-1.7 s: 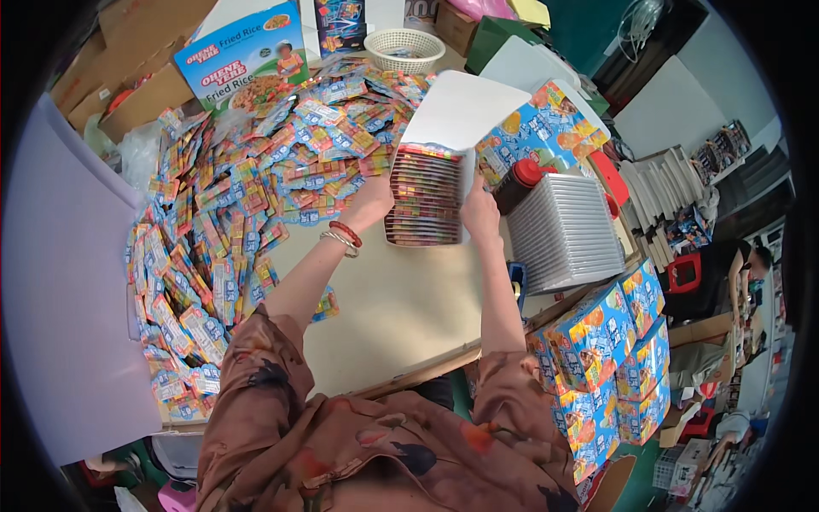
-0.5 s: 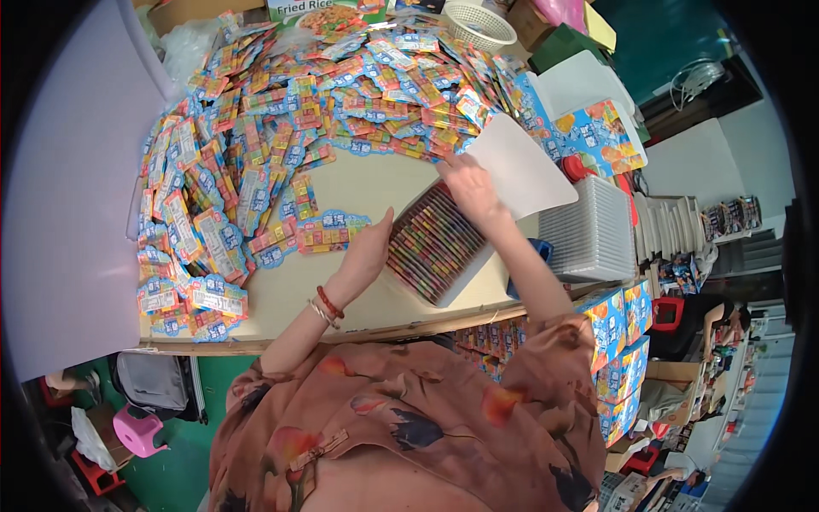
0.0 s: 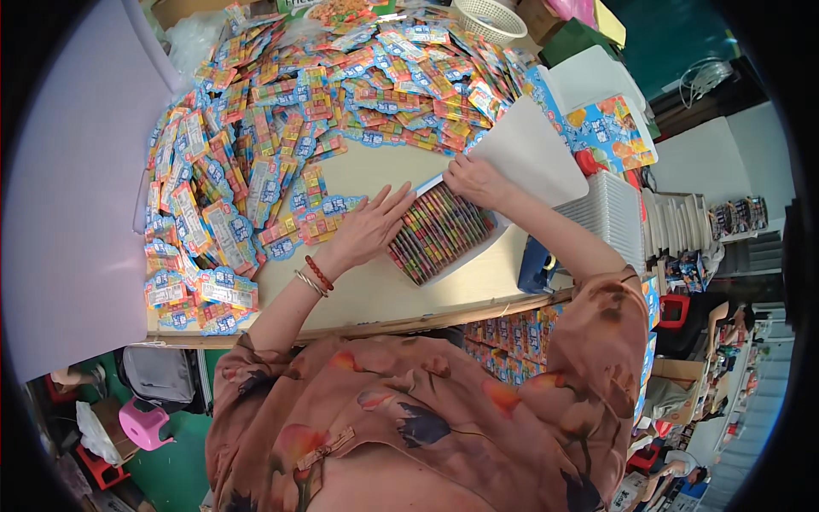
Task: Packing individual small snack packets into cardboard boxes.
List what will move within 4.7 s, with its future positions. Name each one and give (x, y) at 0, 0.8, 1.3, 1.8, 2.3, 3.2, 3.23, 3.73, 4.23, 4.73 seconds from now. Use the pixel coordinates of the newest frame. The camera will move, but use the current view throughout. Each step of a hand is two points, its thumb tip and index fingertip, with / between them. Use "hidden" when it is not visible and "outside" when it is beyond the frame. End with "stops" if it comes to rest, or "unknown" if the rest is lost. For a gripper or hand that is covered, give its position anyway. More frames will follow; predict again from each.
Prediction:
blue cardboard snack box: (443, 230) (444, 226) (431, 225) (433, 217) (436, 223) (443, 218) (443, 219) (456, 218) (451, 221) (450, 223)
left hand: (398, 224)/(412, 193) (388, 235)/(396, 211) (428, 290)/(433, 256) (419, 293)/(431, 264) (427, 294)/(440, 269) (426, 171)/(439, 161) (419, 175)/(434, 165) (405, 249)/(421, 216) (396, 259)/(405, 239) (407, 271)/(440, 261)
right hand: (454, 181)/(457, 177) (455, 173)/(456, 162) (476, 261)/(477, 255) (456, 248)/(484, 216) (490, 213)/(496, 212) (495, 221)/(488, 202) (494, 229)/(486, 210) (464, 276)/(477, 241) (459, 284)/(465, 262) (442, 293)/(455, 270)

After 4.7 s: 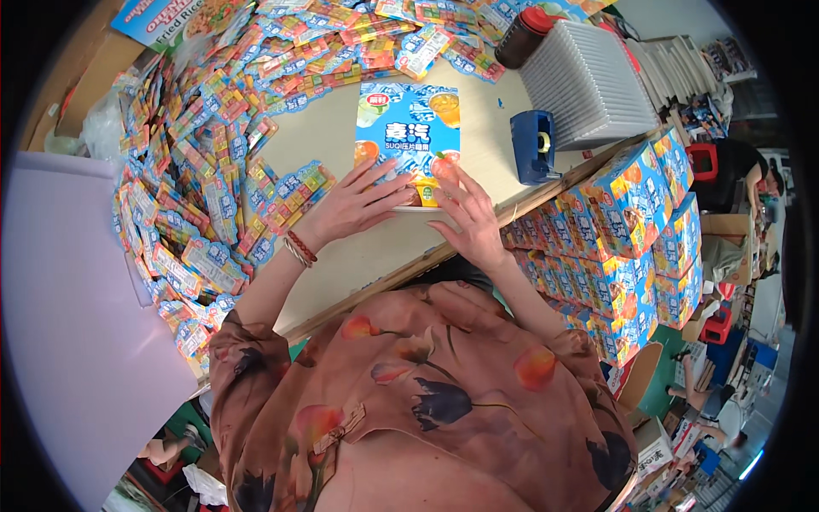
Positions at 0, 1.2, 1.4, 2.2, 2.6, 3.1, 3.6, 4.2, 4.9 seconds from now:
blue cardboard snack box: (408, 145) (412, 135) (417, 133) (426, 132) (424, 134) (420, 134) (429, 132) (541, 168) (651, 291)
piece of clear tape: hidden hidden (546, 185) (449, 188) (443, 194) hidden hidden hidden hidden
left hand: (388, 213)/(413, 190) (407, 198)/(421, 184) (413, 197)/(427, 182) (430, 200)/(443, 179) (431, 202)/(441, 178) (440, 198)/(439, 179) (433, 201)/(436, 170) (489, 293)/(491, 202) (426, 220)/(439, 192)
right hand: (434, 221)/(433, 193) (554, 187)/(547, 195) (544, 184)/(536, 191) (452, 196)/(445, 203) (443, 201)/(436, 207) (449, 210)/(436, 202) (489, 142)/(480, 143) (575, 226)/(574, 173) (659, 326)/(658, 320)

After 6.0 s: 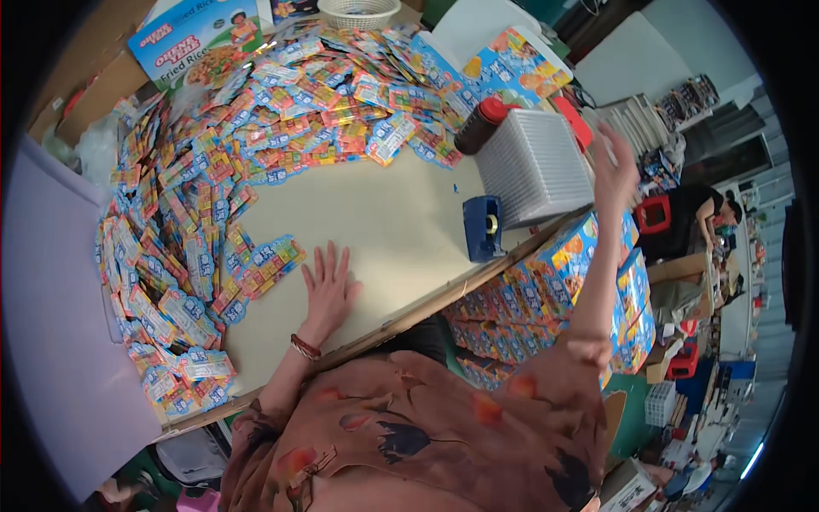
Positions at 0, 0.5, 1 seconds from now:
right hand: (594, 139)/(598, 126) (481, 83)/(473, 62) (475, 75)/(475, 75)

